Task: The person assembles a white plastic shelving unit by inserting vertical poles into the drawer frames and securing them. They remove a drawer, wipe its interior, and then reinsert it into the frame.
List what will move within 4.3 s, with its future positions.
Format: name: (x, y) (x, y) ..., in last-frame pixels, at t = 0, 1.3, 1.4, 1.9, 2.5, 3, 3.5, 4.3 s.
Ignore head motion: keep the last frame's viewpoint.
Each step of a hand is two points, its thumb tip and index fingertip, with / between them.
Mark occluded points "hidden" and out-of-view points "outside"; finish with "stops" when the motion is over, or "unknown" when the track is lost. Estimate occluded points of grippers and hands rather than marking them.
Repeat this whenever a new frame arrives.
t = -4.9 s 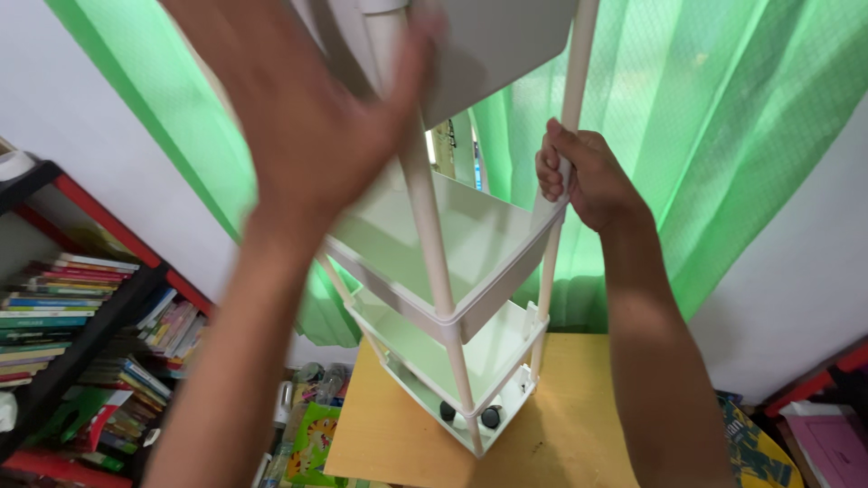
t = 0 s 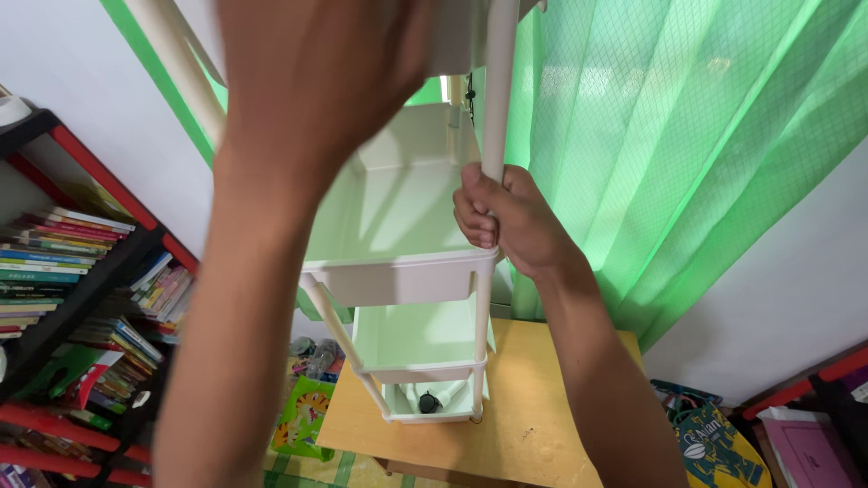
white plastic shelving unit: (404, 251) (400, 251) (400, 250) (396, 248) (390, 245) (380, 249) (373, 249) (370, 245)
left hand: outside/(382, 0) (334, 188)/(304, 226) (335, 194)/(303, 229) (329, 192)/(301, 230) (324, 192)/(297, 227) stops
right hand: (471, 165)/(491, 206) (486, 133)/(512, 169) (501, 92)/(520, 138) (508, 66)/(513, 122) (484, 155)/(489, 197) (464, 121)/(510, 145) (466, 99)/(503, 126) (558, 30)/(517, 140)

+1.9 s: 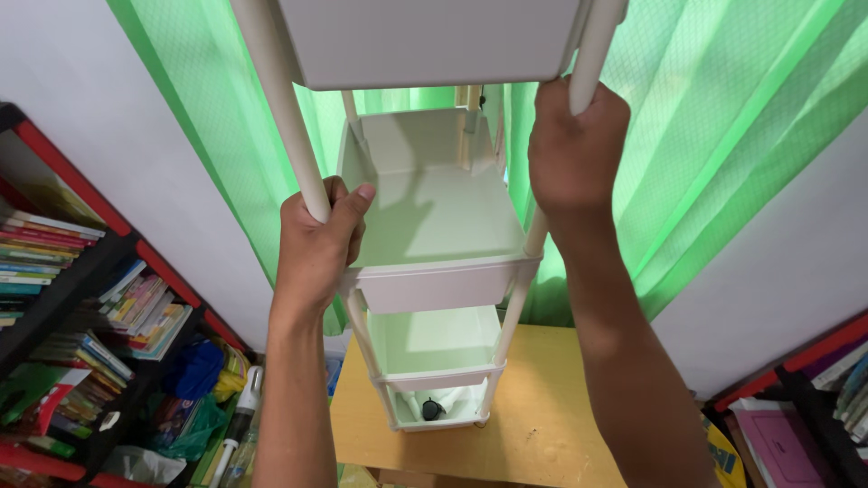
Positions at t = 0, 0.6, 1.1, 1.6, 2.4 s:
white plastic shelving unit: (437, 244) (427, 243) (420, 245) (415, 244) (412, 240)
right hand: (551, 71)/(557, 122) (518, 155)/(523, 196) (509, 121)/(552, 144) (519, 98)/(553, 124) (609, 37)/(560, 139)

